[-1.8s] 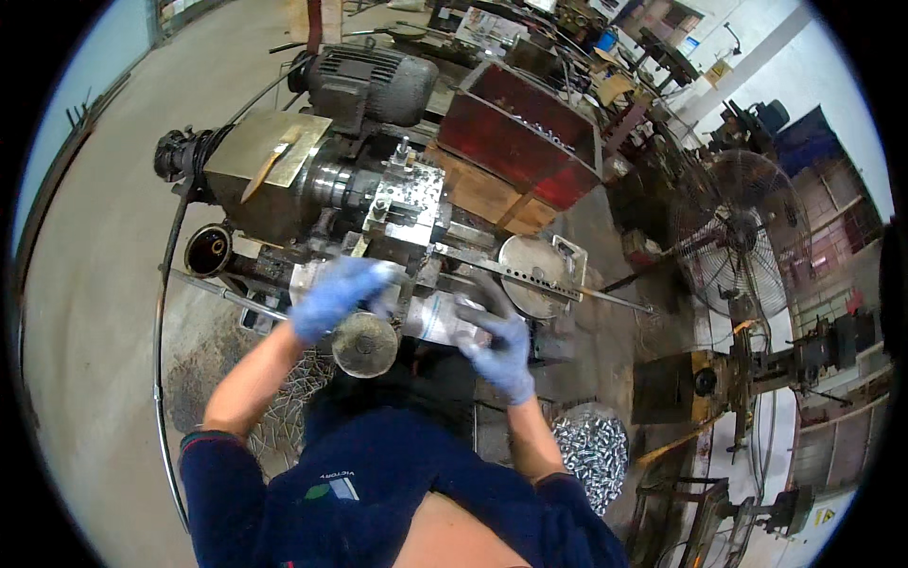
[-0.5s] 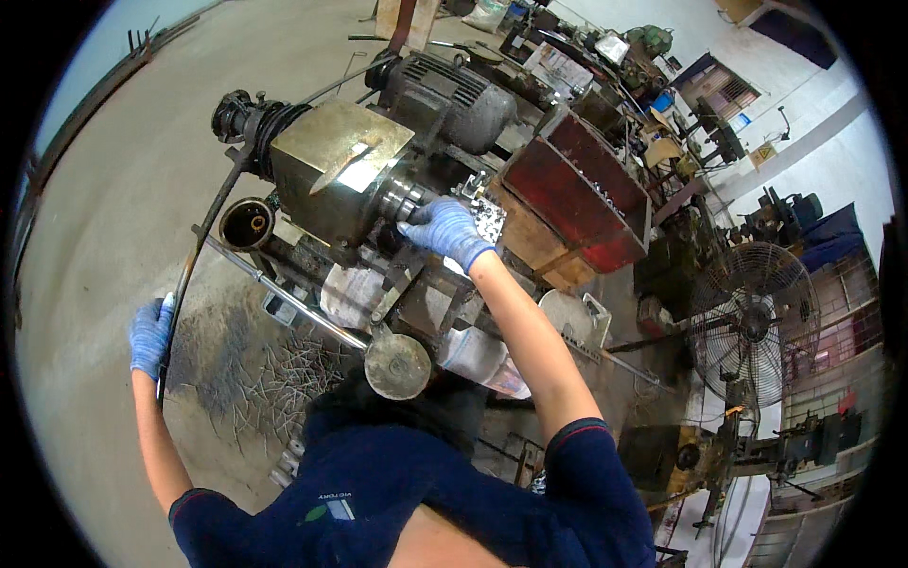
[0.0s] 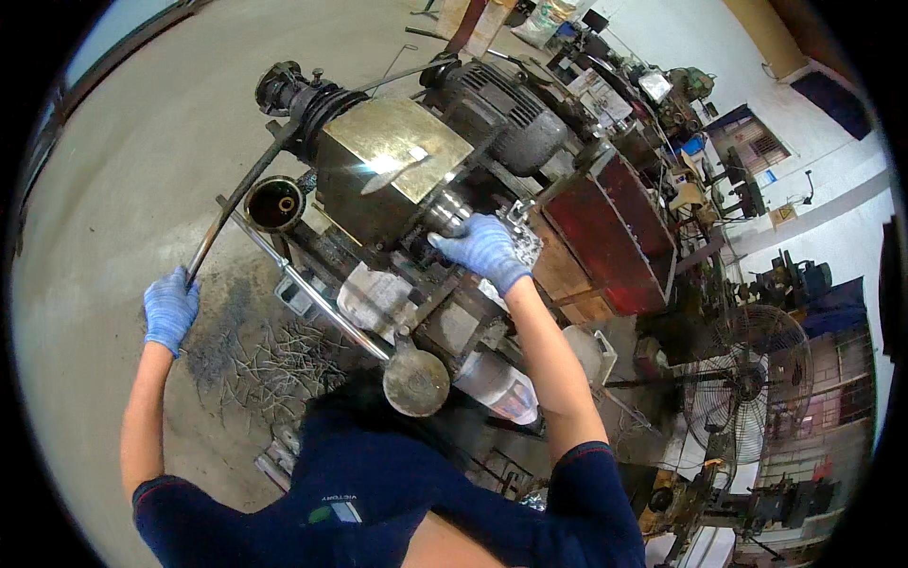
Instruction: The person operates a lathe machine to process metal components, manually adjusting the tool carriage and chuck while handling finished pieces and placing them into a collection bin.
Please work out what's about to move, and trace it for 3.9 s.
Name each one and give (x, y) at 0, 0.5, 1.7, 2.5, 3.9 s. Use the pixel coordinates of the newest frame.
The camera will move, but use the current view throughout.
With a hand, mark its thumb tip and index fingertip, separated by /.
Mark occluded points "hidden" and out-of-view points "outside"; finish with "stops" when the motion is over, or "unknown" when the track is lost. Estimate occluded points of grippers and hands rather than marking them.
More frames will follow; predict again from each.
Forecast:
wooden-handled brush: (393, 170) (393, 170) (454, 234) (393, 154) (385, 157)
long curved chuck lever: (206, 244) (159, 216) (166, 252) stops
short steel feed lever with round hub: (304, 284) (304, 284) (304, 284) (304, 284) (285, 281)
long steel feed lever on large disc: (631, 410) (631, 410) (631, 410) (631, 410) (573, 470)
shiny lathe tool carriage: (519, 244) (519, 244) (519, 244) (519, 244) (495, 247)
left hand: (193, 282)/(182, 281) (151, 222)/(145, 224) (452, 247)/(456, 236) (369, 174)/(371, 152) (256, 211)/(254, 225)
right hand: (434, 242)/(458, 240) (444, 238)/(462, 239) (557, 411)/(560, 410) (587, 407)/(587, 409) (570, 511)/(576, 520)

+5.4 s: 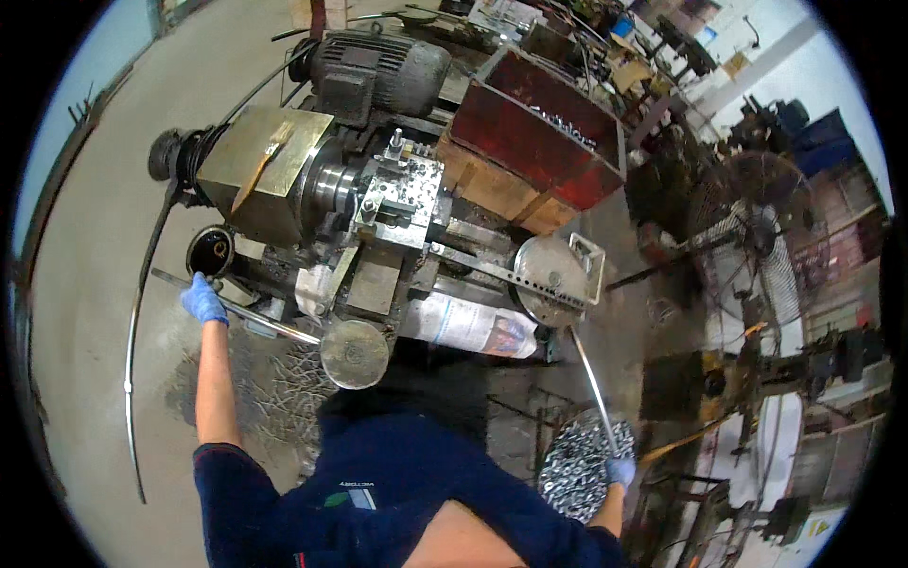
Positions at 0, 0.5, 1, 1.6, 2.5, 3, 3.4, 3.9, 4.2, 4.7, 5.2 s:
long steel feed lever on large disc: (599, 400) (597, 413) (597, 417) (595, 420) (596, 425) (595, 428) (597, 419) (630, 322) (635, 327) stops
left hand: (198, 270)/(203, 275) (199, 273)/(203, 277) (199, 277)/(203, 279) (199, 279)/(203, 281) (199, 281)/(204, 283) (200, 283)/(205, 284) (201, 284)/(206, 286) (202, 284)/(207, 294) (229, 320)/(221, 314) (273, 320)/(261, 322) (253, 343)/(248, 336)
right hand: (611, 457)/(619, 464) (609, 468)/(616, 474) (608, 475)/(616, 478) (604, 477)/(613, 482) (604, 478)/(612, 486) (601, 482)/(609, 489) (586, 423)/(601, 421) (615, 319)/(639, 313) (582, 371)/(600, 369) (561, 416)/(565, 418) (566, 336)/(572, 331)

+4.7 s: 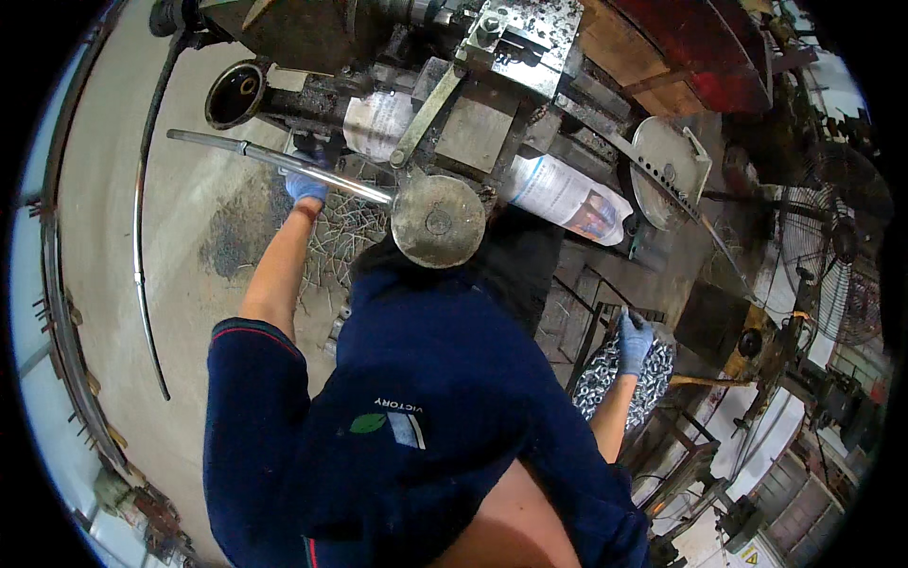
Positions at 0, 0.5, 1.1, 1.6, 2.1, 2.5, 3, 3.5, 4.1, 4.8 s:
wooden-handled brush: outside outside outside outside outside (439, 17) outside (448, 21) outside hidden
long curved chuck lever: (139, 206) (139, 206) (168, 189) (177, 169) (153, 242) (153, 242) (153, 242) (153, 242) hidden hidden
small steel fitting: (458, 18) (458, 18) (448, 4) outside hidden hidden hidden hidden hidden hidden
left hand: (316, 149)/(300, 153) (289, 179)/(284, 170) (175, 199)/(172, 222) (193, 185)/(175, 186) (285, 1)/outside (433, 34)/(431, 17) outside (435, 41)/(433, 31) outside (169, 44)/(169, 34)
right hand: (624, 310)/(626, 312) (674, 237)/(680, 233) (416, 33)/(451, 14) (429, 5)/(476, 0) (718, 52)/(736, 39) (653, 230)/(660, 222) (673, 255)/(680, 250) (669, 282)/(670, 282) (678, 321)/(674, 326) (638, 316)/(657, 312)

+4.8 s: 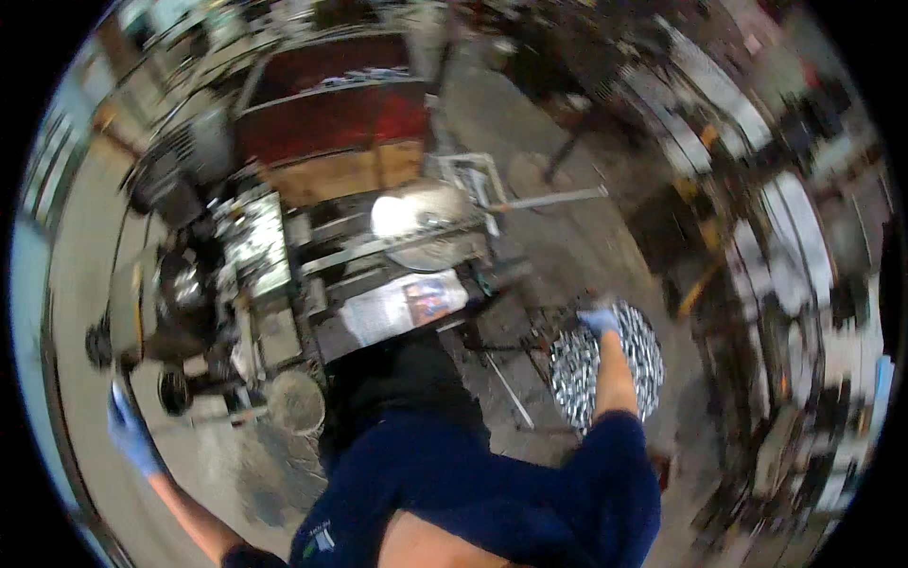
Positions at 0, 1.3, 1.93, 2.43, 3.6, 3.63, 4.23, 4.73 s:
long curved chuck lever: hidden (184, 481) (165, 490) stops
long steel feed lever on large disc: (555, 197) (555, 197) (555, 197) (555, 197) (583, 268) (593, 278) (591, 290) (586, 289)
shiny lathe tool carriage: (253, 241) (253, 241) (253, 241) (253, 241) (250, 258) stops
small steel fitting: (582, 315) (211, 283) (203, 279) (208, 284) hidden hidden hidden hidden
left hand: (118, 391)/(114, 383) (199, 486)/(193, 491) (177, 500)/(177, 501) (218, 439)/(212, 441) (177, 414)/(187, 416) stops
right hand: (578, 314)/(592, 294) (219, 310)/(232, 279) (204, 296)/(213, 275) (255, 245)/(264, 231) (614, 301)/(628, 302) (620, 307)/(634, 308) (627, 336)/(641, 331) (625, 337)/(640, 335)

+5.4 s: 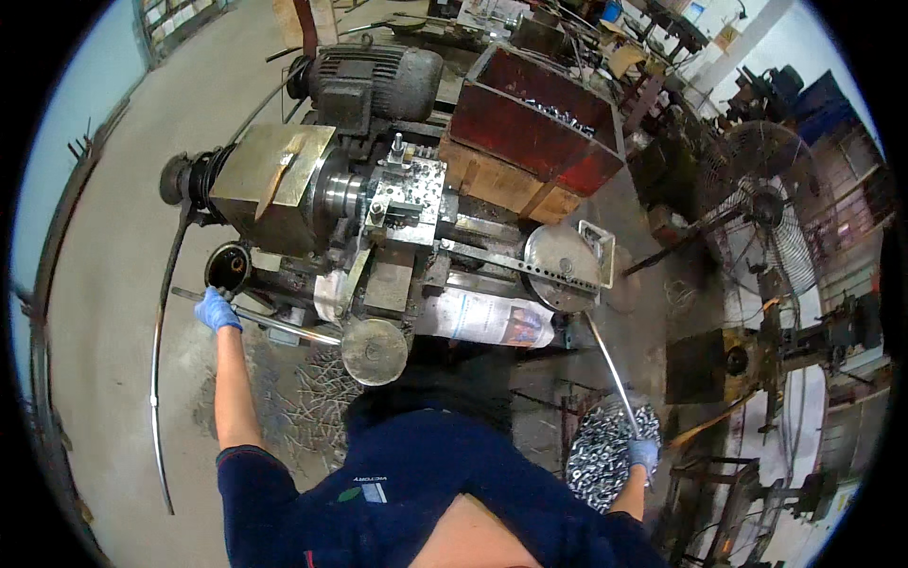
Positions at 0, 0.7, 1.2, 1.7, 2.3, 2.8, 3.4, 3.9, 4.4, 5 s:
long curved chuck lever: (156, 348) (156, 348) (156, 348) (156, 348) (156, 348) (156, 348) (156, 348) (156, 348) (155, 346) (183, 339)
long steel feed lever on large disc: (617, 383) (614, 391) (611, 393) (612, 396) (610, 396) (636, 354) (646, 283) stops
left hand: (210, 284)/(215, 285) (208, 285)/(212, 285) (209, 285)/(213, 285) (208, 285)/(212, 286) (206, 287)/(211, 287) (207, 295)/(212, 295) (263, 316)/(253, 313) (284, 327)/(277, 320) (170, 322)/(171, 321) (195, 344)/(184, 352)
right hand: (633, 440)/(640, 446) (628, 449)/(638, 450) (622, 451)/(633, 455) (622, 452)/(631, 455) (616, 448)/(628, 450) (629, 346)/(637, 350) (586, 339)/(606, 332) (582, 326)/(593, 324) (392, 206)/(410, 190) (335, 225)/(350, 207)

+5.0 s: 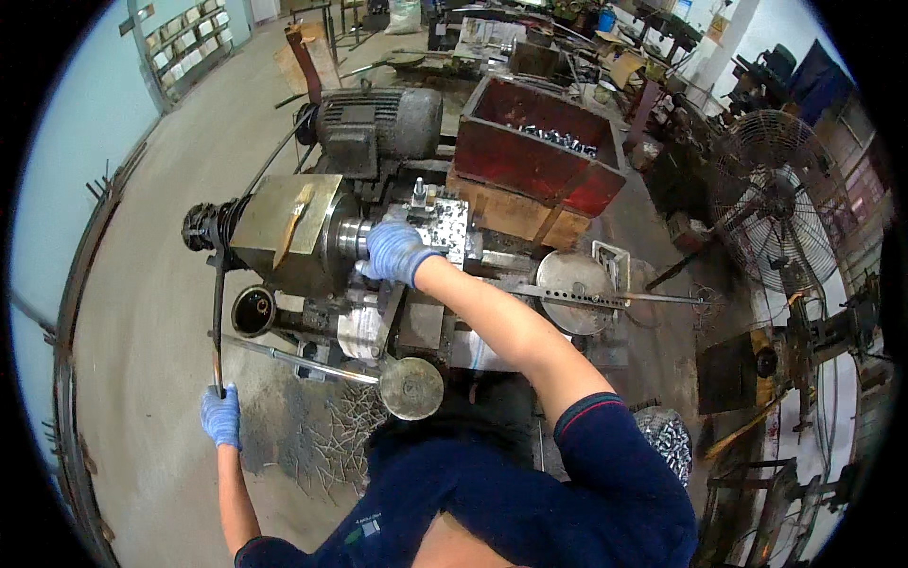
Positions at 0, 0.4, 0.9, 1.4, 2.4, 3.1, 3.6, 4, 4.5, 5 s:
wooden-handled brush: (292, 224) (292, 224) (300, 226) (379, 257) hidden hidden hidden (288, 222) stops
small steel fitting: (375, 241) (393, 233) hidden hidden hidden hidden hidden hidden hidden hidden
small steel fitting: hidden hidden hidden hidden hidden (611, 426) (615, 421) (536, 357) (480, 330) (407, 284)
left hand: (230, 385)/(219, 393) (230, 350)/(211, 339) (306, 256)/(295, 231) (373, 273)/(371, 267) (244, 260)/(239, 255) (239, 268)/(234, 255) (249, 281)/(242, 268) (511, 348)/(505, 348) (465, 319)/(488, 332) (317, 292)/(341, 300)
right hand: (363, 269)/(377, 250) (387, 234)/(415, 226) (532, 242)/(546, 219) (571, 328)/(579, 316) (640, 425)/(651, 429) (611, 426)/(615, 429) (607, 421)/(619, 423) (524, 404)/(537, 365) (467, 377)/(472, 350) (398, 297)/(408, 278)

